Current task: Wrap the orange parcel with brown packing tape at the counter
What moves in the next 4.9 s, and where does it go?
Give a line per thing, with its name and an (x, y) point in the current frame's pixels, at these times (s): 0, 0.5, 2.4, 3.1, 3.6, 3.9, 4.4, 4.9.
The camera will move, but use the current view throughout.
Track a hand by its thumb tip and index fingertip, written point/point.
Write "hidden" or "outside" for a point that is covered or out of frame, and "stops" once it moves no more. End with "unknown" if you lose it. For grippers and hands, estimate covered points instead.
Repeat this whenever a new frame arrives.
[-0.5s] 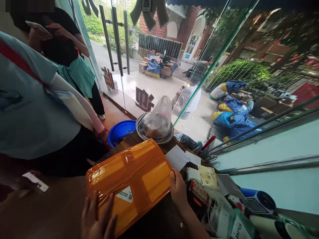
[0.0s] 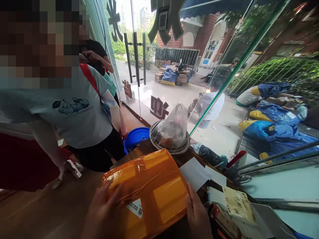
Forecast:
orange taped parcel: (146, 195) (139, 194) (124, 199) (114, 213) (126, 196) (128, 188) (132, 176) (134, 182)
left hand: (121, 200)/(124, 182) (111, 165)/(110, 153) unknown
right hand: (186, 194)/(184, 180) (186, 201)/(181, 190) (162, 210)/outside (161, 199)/(156, 215) (172, 192)/(161, 203) unknown

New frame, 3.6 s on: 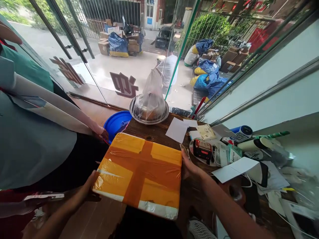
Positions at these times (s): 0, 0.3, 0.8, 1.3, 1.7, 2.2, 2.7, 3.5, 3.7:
orange taped parcel: (141, 174) (141, 167) (140, 156) (144, 159) (144, 159) (144, 159) (144, 159) (144, 159) (142, 156)
brown packing tape roll: (236, 194) (236, 194) (242, 200) (242, 198) (248, 215) outside outside (136, 228) (139, 224)

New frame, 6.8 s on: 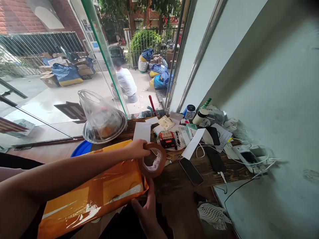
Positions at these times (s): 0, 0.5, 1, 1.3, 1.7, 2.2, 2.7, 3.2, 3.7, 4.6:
orange taped parcel: (95, 191) (96, 176) (95, 162) (97, 156) (98, 154) (98, 159) (93, 159) (72, 171) (76, 178) (78, 202)
brown packing tape roll: (152, 160) (127, 127) (122, 133) (122, 137) (83, 144) (55, 154) (38, 179) (37, 175) (16, 209) hidden
left hand: (148, 151)/(147, 150) (130, 124)/(137, 124) (119, 130)/(130, 127) (113, 135)/(117, 132) (83, 135)/(96, 134) (65, 144)/(79, 147) (36, 169)/(58, 163) (38, 165)/(52, 157) (11, 198)/(44, 183) unknown
right hand: (137, 197)/(148, 174) (136, 189)/(141, 172) (128, 147)/(130, 133) (130, 147)/(128, 138) (134, 149)/(129, 144) (134, 148)/(129, 146) (114, 149)/(116, 144) (83, 166)/(75, 162) (85, 167)/(82, 164) (58, 188)/(52, 182)

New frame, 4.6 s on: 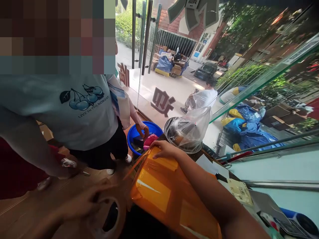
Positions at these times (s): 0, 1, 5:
orange taped parcel: (169, 194) (174, 189) (169, 193)
brown packing tape roll: hidden (118, 230) outside
right hand: (153, 158)/(150, 148) (141, 166)/(137, 161) outside

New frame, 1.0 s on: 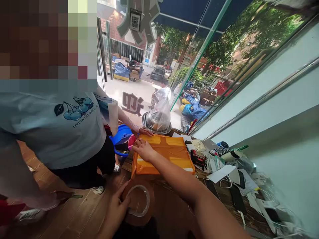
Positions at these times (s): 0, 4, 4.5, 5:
brown packing tape roll: (138, 200) (159, 224) (183, 218) (217, 207)
small knife: hidden (172, 201) (216, 206) (194, 179)
left hand: (129, 197)/(132, 182) (152, 216)/(150, 208) (179, 217)/(176, 207) (223, 209)/(210, 198)
right hand: (137, 151)/(133, 150) (153, 193)/(155, 197) (217, 200)/(218, 211) (218, 224)/(219, 198)

